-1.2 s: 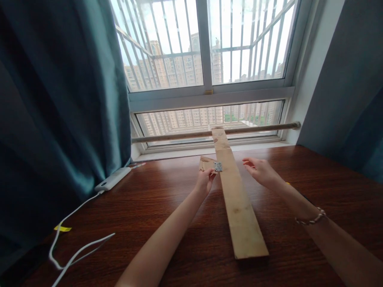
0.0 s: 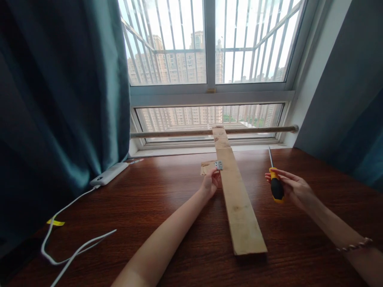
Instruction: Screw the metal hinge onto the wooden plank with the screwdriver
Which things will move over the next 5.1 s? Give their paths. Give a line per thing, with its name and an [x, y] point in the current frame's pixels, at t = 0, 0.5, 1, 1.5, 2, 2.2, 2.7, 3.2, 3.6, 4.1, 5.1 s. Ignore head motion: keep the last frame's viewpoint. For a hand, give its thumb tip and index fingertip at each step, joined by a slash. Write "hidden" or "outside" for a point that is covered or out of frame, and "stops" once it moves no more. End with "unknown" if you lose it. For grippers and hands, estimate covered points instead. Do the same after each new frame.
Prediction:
yellow and black screwdriver: [275, 180] [263, 136] [244, 146] [244, 148] [245, 147] [244, 147] [239, 142] stops
right hand: [279, 177]/[272, 170] [257, 136]/[251, 137] [240, 146]/[238, 151] [239, 147]/[237, 152] [240, 148]/[238, 152] [239, 148]/[238, 153] [230, 144]/[231, 141] [231, 144]/[237, 147] [232, 146]/[235, 146] [233, 145]/[236, 144] [234, 145]/[242, 139]

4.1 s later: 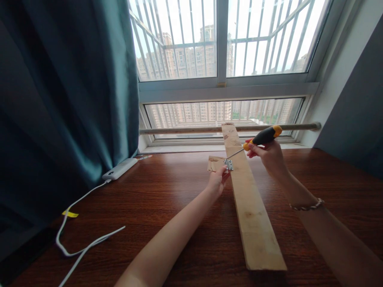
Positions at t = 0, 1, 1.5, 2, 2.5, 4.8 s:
yellow and black screwdriver: [256, 141] [255, 140] [256, 140] [254, 144] [254, 144] [251, 148]
right hand: [247, 143]/[250, 142] [249, 143]/[259, 137] [251, 141]/[264, 134] [247, 143]/[261, 138] [247, 143]/[260, 138] [242, 148]/[257, 140]

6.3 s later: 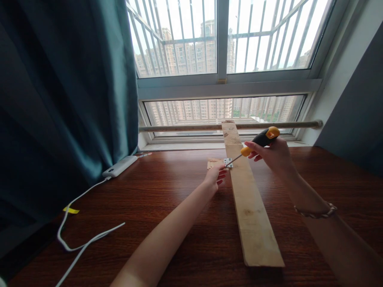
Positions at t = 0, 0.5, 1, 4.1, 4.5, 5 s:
yellow and black screwdriver: [254, 145] [254, 144] [254, 144] [269, 174] stops
right hand: [245, 142]/[251, 146] [245, 146]/[254, 145] [247, 148]/[252, 144] [225, 158]/[226, 156] [235, 149]/[235, 149] [227, 167]/[226, 165]

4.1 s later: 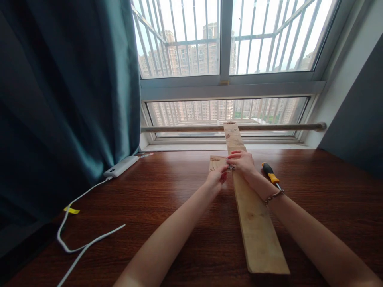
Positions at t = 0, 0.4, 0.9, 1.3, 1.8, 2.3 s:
right hand: [227, 160]/[228, 158] [238, 151]/[238, 150] [230, 169]/[229, 167] stops

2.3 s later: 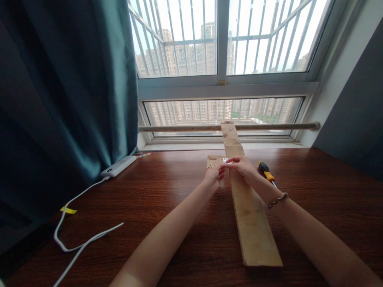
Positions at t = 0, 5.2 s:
small wooden piece: [214, 162] [151, 176]
left hand: [226, 165]/[224, 165] [156, 178]/[156, 181]

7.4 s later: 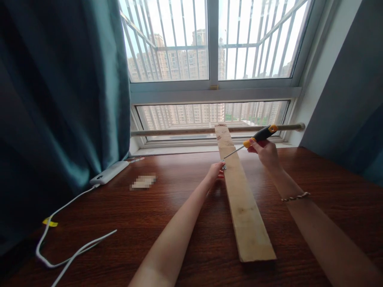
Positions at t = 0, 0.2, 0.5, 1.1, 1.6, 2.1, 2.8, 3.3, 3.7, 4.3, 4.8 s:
yellow and black screwdriver: [253, 140] [251, 140] [250, 141] [242, 138] [248, 140] stops
right hand: [249, 139]/[250, 140] [248, 141]/[249, 141] [246, 142]/[247, 142] [235, 140]/[238, 137] [240, 136]/[247, 140] [241, 140]/[244, 139] unknown

